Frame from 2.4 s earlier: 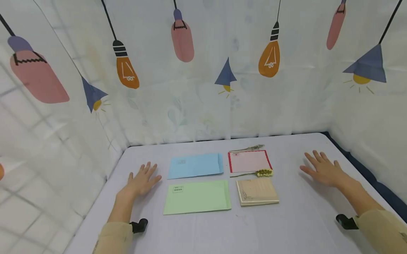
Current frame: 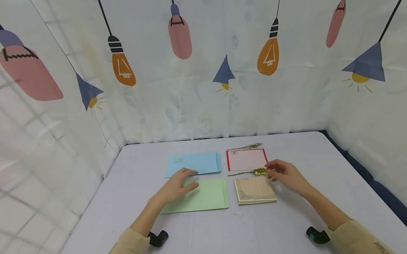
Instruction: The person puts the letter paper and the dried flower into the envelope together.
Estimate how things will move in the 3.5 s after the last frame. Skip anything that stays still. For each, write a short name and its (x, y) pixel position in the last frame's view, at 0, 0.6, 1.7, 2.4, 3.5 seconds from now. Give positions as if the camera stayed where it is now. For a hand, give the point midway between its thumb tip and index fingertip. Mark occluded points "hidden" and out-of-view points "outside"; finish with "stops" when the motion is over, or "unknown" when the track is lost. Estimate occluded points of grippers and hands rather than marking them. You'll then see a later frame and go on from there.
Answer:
left hand: (191, 180) (203, 184) (208, 197) (209, 196) (204, 196)
right hand: (262, 172) (243, 177) (218, 188) (216, 191) (215, 191)

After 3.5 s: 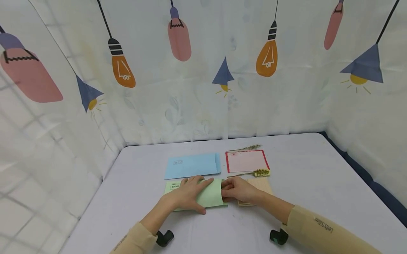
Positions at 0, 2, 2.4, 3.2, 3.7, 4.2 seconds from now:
right hand: (214, 192) (254, 182) (259, 183) (260, 187) stops

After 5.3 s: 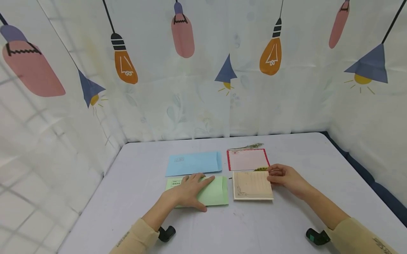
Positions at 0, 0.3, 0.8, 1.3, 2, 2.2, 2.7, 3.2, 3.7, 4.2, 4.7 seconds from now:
beige letter paper: (252, 186) (249, 183) (244, 187) (242, 190) (234, 190) (232, 191) (229, 191) (228, 192) (227, 191) (225, 192) (224, 194)
right hand: (262, 176) (259, 175) (254, 179) (250, 181) (243, 183) (241, 183) (236, 185) (230, 184) (225, 185) (220, 185) (217, 187)

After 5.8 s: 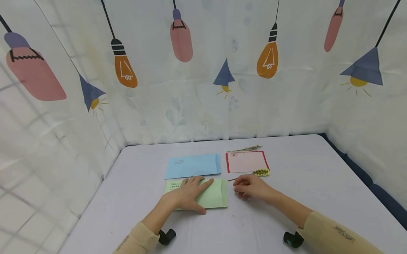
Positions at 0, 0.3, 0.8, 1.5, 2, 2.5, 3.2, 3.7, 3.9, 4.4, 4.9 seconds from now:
yellow dried flower: (255, 173) (255, 173) (255, 173) (252, 173) (252, 173) (251, 173) (247, 173) (244, 178) (243, 178) (242, 183) (239, 185)
right hand: (229, 190) (238, 184) (252, 177) (259, 170) (258, 171) (258, 176) (258, 176) (259, 180) (258, 181) (258, 184) (253, 185)

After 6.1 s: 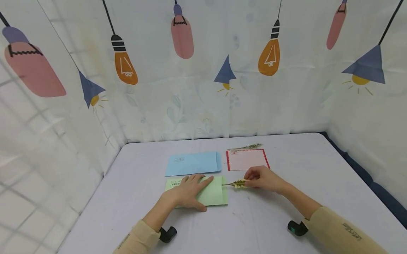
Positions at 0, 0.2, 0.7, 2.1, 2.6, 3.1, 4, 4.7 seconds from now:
yellow dried flower: (233, 184) (231, 184) (227, 187) (225, 187) (224, 187) (223, 187) hidden hidden
right hand: (240, 185) (237, 186) (231, 188) (222, 188) (220, 187) (217, 188) (219, 186) (223, 181)

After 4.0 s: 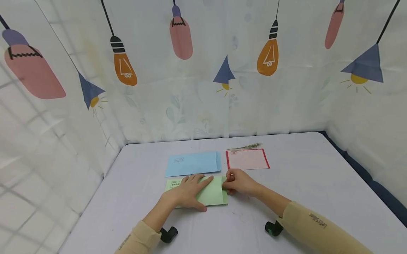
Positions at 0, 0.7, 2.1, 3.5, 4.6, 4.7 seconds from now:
left hand: (204, 195) (205, 193) (196, 165) stops
right hand: (219, 186) (223, 180) (215, 161) (210, 162) (210, 160) (212, 160)

